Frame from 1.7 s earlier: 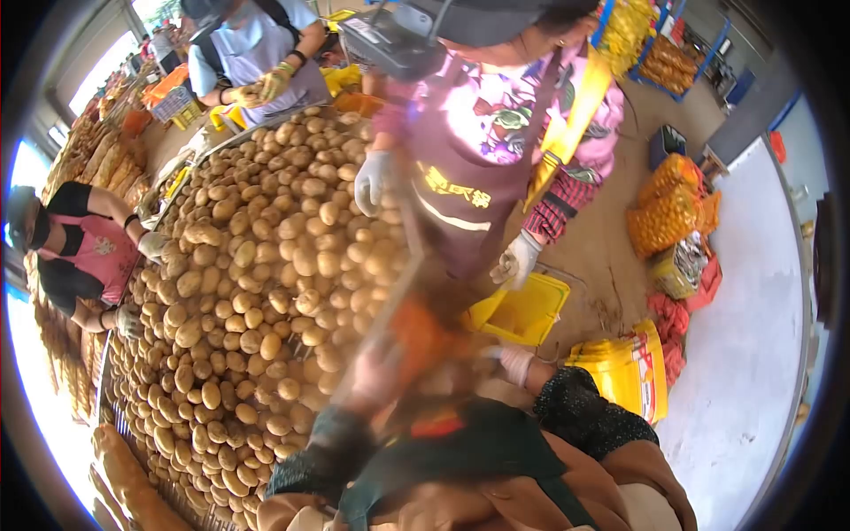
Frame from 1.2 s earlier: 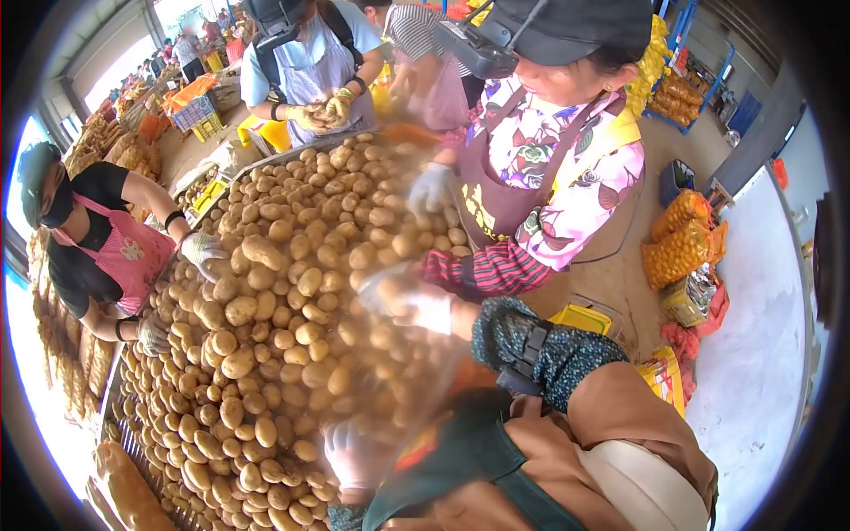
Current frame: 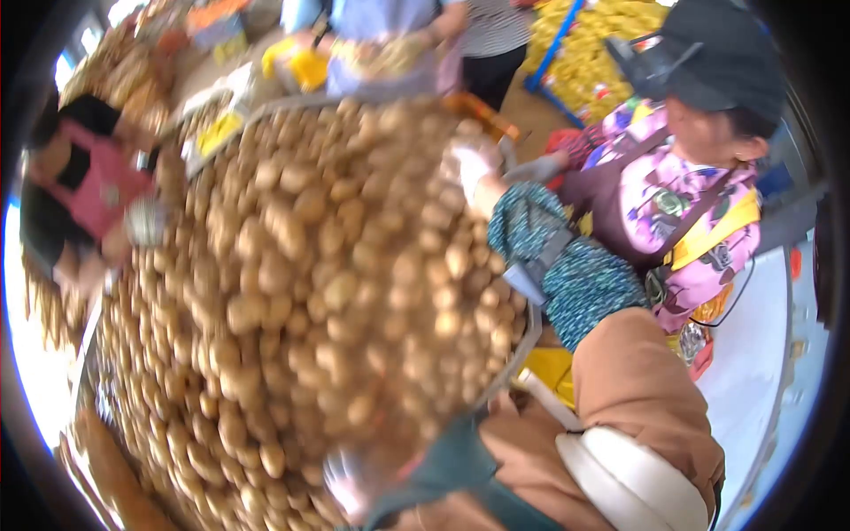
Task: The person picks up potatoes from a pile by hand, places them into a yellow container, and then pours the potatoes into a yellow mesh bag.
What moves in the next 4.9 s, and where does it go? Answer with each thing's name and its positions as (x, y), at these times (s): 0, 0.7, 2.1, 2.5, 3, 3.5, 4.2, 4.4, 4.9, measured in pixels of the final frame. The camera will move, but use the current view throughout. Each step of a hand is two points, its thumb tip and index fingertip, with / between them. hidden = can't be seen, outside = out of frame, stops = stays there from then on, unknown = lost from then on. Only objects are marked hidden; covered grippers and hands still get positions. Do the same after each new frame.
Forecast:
large oval potato: hidden hidden (274, 454) (301, 464) (298, 466) (318, 452) (467, 442) (546, 425) hidden
pale oval potato: hidden hidden hidden hidden (280, 324) (344, 428) (496, 447) (566, 425) hidden
left hand: (368, 462)/(348, 448) (361, 470)/(339, 453) (251, 459)/(269, 433) (265, 448)/(295, 448) (265, 453)/(294, 446) (283, 443)/(307, 432) (446, 447)/(457, 422) (498, 433)/(495, 420) (422, 459)/(421, 446)
right hand: (468, 143)/(454, 144) (281, 373)/(276, 358) (313, 360)/(305, 338) (295, 347)/(301, 333) (291, 336)/(283, 307) (351, 426)/(333, 418) (507, 457)/(469, 432) (577, 426)/(555, 413) (602, 388)/(594, 389)

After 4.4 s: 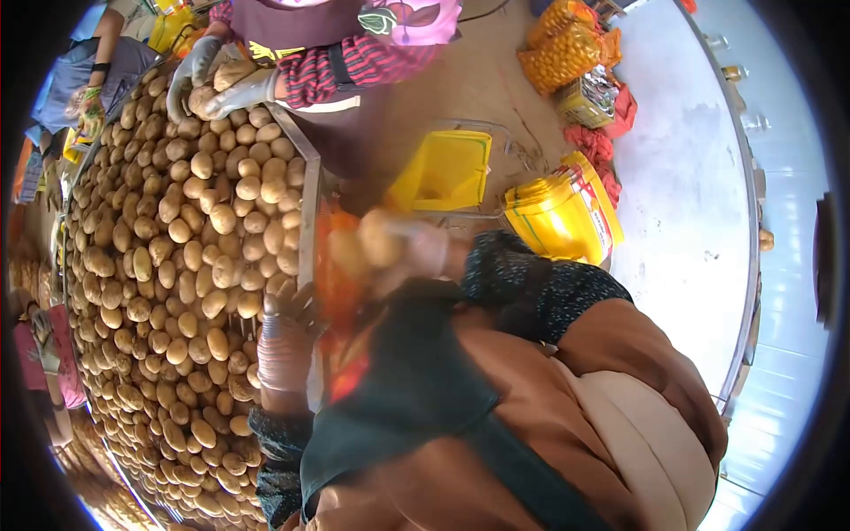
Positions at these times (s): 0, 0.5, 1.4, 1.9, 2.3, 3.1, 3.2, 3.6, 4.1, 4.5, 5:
smooth oblong potato: hidden hidden hidden hidden (202, 390) (197, 370) (195, 371) (198, 374) (196, 363) (211, 334) (223, 329)
small round potato: hidden hidden hidden hidden hidden hidden hidden hidden (223, 365) (240, 339) (250, 337)
left hand: (265, 297)/(294, 281) (254, 361)/(258, 349) (217, 370)/(207, 366) (231, 374)/(215, 366) (193, 402)/(199, 385) (200, 394)/(200, 368) (203, 394)/(202, 368) (207, 397)/(202, 369) (212, 388)/(208, 362) (207, 378)/(193, 362) (207, 346)/(178, 316)
right hand: (388, 231)/(360, 232) (459, 169)/(458, 177) (199, 357)/(190, 350) (233, 340)/(210, 330) (218, 353)/(201, 350) (204, 377)/(194, 357) (199, 380)/(188, 359) (208, 385)/(190, 365) (195, 364)/(192, 354) (208, 329)/(214, 334) (219, 327)/(220, 323)

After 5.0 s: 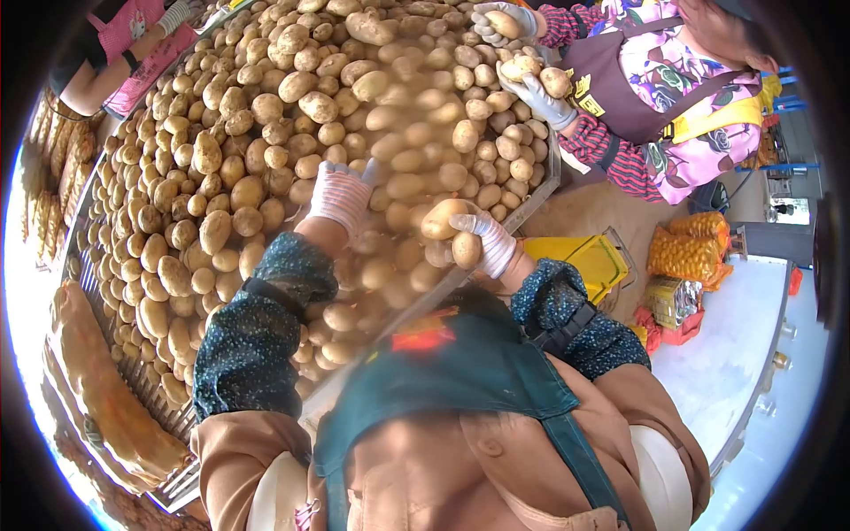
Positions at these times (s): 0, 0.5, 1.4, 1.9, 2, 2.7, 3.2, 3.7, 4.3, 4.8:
smooth oblong potato: (446, 219) (436, 224) (448, 257) (579, 294) (607, 296) hidden hidden hidden hidden hidden
small round potato: (466, 250) (457, 254) (548, 298) (585, 316) (608, 319) hidden hidden hidden hidden hidden
brown potato: hidden hidden hidden (553, 283) (589, 282) hidden hidden hidden hidden hidden
left hand: (361, 207)/(368, 158) (353, 219)/(374, 180) (405, 208)/(426, 226) (541, 272)/(531, 273) (541, 275)/(530, 270) (367, 297)/(341, 261) (353, 252)/(320, 224) (369, 248)/(355, 229) (369, 241)/(367, 225) (333, 228)/(345, 213)
right hand: (455, 215)/(438, 210) (445, 221)/(434, 219) (461, 278)/(430, 237) (591, 288)/(567, 290) (610, 293)/(596, 288) (548, 241)/(543, 225) (398, 224)/(380, 204) (388, 189)/(376, 169) (365, 178)/(360, 164) (360, 194)/(368, 179)

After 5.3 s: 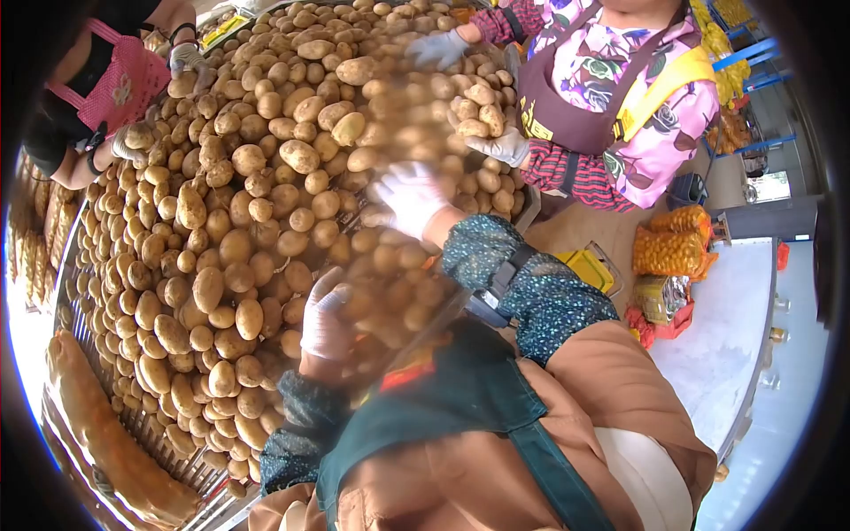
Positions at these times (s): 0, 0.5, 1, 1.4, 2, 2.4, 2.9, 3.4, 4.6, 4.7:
tan oval potato: (356, 303) (343, 315) (345, 309) (343, 309) (337, 317) (344, 319) (352, 319) (371, 328) (542, 316) (552, 313)
large oblong potato: hidden hidden hidden hidden hidden (365, 186) (364, 226) (370, 287) (550, 284) (560, 283)
round brown potato: hidden hidden hidden hidden hidden hidden hidden (417, 259) (604, 292) (598, 299)
left hand: (345, 288)/(347, 272) (327, 292)/(335, 282) (324, 288)/(335, 280) (324, 286)/(336, 278) (319, 294)/(332, 283) (329, 294)/(340, 285) (333, 282)/(364, 255) (362, 295)/(363, 263) (557, 291)/(544, 265) (567, 287)/(555, 269)
right hand: (379, 215)/(384, 186) (364, 185)/(381, 151) (352, 179)/(361, 166) (343, 150)/(343, 164) (374, 170)/(371, 182) (359, 208)/(364, 172) (372, 242)/(364, 206) (419, 268)/(423, 234) (611, 286)/(602, 272) (607, 287)/(595, 280)

